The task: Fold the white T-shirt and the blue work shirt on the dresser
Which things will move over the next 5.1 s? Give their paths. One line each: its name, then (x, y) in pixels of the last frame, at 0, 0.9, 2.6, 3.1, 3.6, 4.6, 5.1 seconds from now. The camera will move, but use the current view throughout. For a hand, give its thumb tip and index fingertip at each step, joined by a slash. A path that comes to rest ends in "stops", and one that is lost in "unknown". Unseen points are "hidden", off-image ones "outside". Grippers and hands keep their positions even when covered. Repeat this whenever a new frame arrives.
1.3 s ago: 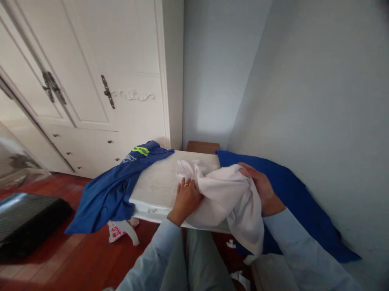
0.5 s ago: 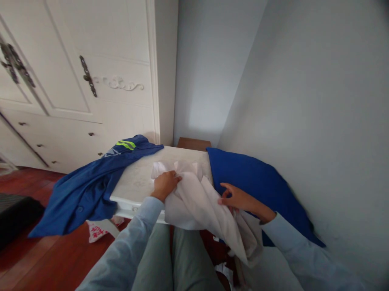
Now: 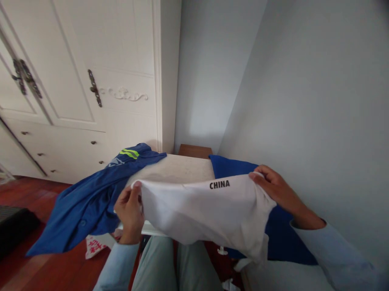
white T-shirt: (201, 210) (187, 203) (185, 205) (183, 203) (184, 199) (180, 202) (182, 204)
left hand: (141, 183)/(138, 187) (154, 164)/(149, 153) (163, 190)/(161, 180) (164, 182)/(162, 176) (176, 178)/(176, 175) (173, 178)/(176, 177) (158, 166)/(161, 166)
right hand: (249, 174)/(253, 179) (236, 163)/(236, 159) (240, 268)/(237, 269) (234, 211)/(231, 205) (228, 170)/(231, 168) (209, 173)/(206, 167) (208, 177)/(205, 172)

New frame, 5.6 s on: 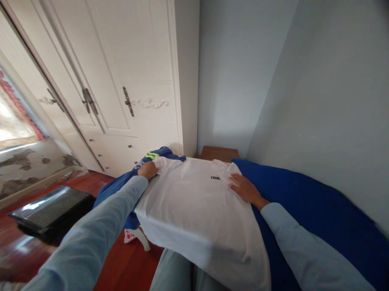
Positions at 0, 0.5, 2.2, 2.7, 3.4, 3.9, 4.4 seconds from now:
white T-shirt: (199, 210) (202, 211) (186, 210) (190, 215) stops
left hand: (157, 168)/(154, 169) (179, 178)/(183, 175) (164, 180)/(168, 176) (157, 182)/(165, 177) (161, 179)/(165, 178) stops
right hand: (229, 185)/(227, 179) (230, 185)/(228, 179) (178, 156)/(179, 159) (180, 171)/(183, 163) (178, 157)/(178, 157) (177, 155)/(177, 154) (185, 155)/(184, 156)

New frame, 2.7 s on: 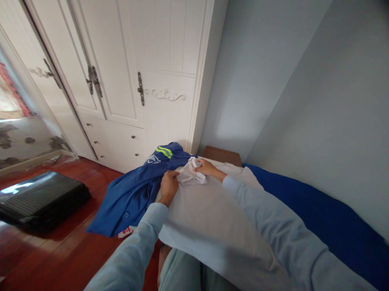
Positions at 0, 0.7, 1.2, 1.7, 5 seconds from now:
white T-shirt: (205, 217) (204, 212) (205, 213) (205, 213) (217, 198)
left hand: (173, 179)/(180, 174) (176, 177)/(180, 176) (178, 176)/(179, 175) (176, 177)/(180, 174) (182, 169)/(177, 163)
right hand: (195, 170)/(196, 162) (192, 155)/(191, 156) (192, 153)/(191, 152) (200, 154)/(197, 155) (266, 171)/(264, 170)

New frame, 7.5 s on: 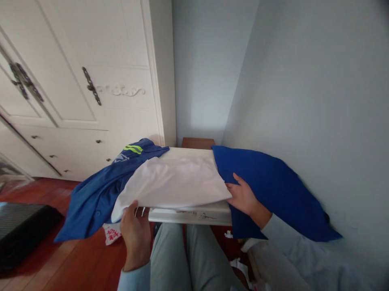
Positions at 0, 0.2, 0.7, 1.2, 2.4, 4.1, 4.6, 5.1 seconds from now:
white T-shirt: (176, 183) (176, 184) (175, 182) (196, 159) (257, 171) (250, 193) (250, 192) (254, 184)
left hand: (138, 201)/(134, 203) (137, 206)/(131, 205) (128, 197)/(128, 198) (163, 169)/(162, 167) (238, 174)/(233, 171) unknown
right hand: (231, 175)/(222, 182) (223, 163)/(215, 172) (197, 159)/(199, 163) (228, 126)/(226, 126) (291, 193)/(288, 195) (242, 147)/(244, 149) (246, 145)/(246, 146) (259, 157)/(256, 157)

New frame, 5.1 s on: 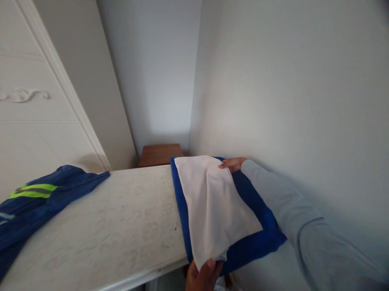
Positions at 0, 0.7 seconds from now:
left hand: (207, 257)/(205, 254) (220, 257)/(213, 251)
right hand: (217, 170)/(215, 169) (240, 185)/(242, 174)

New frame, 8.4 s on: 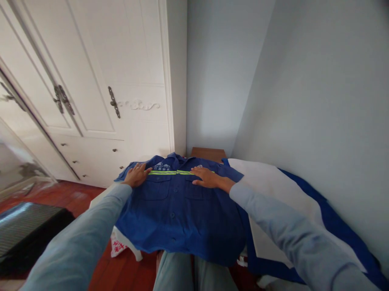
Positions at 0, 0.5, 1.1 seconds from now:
left hand: (150, 171)/(147, 166) (140, 163)/(136, 162) (152, 160)/(144, 162)
right hand: (194, 183)/(190, 172) (198, 175)/(199, 174) (196, 173)/(196, 167)

